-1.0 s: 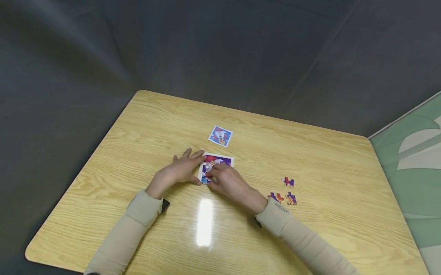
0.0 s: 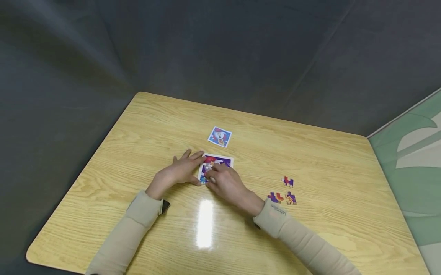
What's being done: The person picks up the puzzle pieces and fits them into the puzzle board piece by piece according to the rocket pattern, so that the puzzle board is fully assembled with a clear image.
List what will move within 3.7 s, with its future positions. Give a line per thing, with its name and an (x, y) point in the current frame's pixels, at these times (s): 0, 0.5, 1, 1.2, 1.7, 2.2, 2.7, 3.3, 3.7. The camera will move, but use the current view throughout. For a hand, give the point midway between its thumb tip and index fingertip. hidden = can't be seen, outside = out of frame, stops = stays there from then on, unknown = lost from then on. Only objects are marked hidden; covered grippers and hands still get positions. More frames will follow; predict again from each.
right hand: (211, 180) (209, 181) (208, 181) (208, 184) (209, 185) (210, 185) (211, 187) (212, 185) (223, 185)

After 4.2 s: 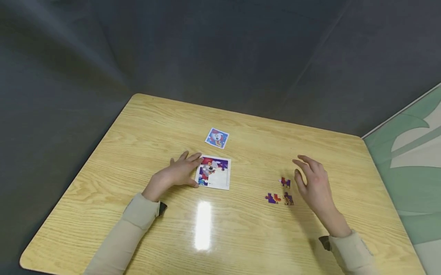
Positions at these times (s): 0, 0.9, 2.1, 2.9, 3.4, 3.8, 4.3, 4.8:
right hand: (299, 168) (296, 171) (297, 172) (256, 172) (214, 170) (217, 172) (219, 176) (218, 175)

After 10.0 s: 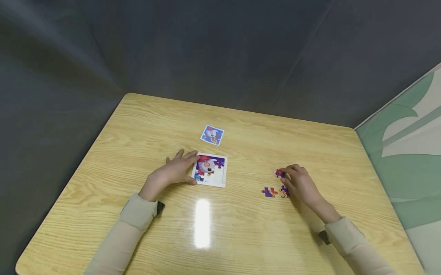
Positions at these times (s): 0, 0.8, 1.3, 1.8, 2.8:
red and purple edge puzzle piece: (280, 174) (221, 170) stops
right hand: (286, 175) (227, 175) (224, 173) (268, 189) unknown

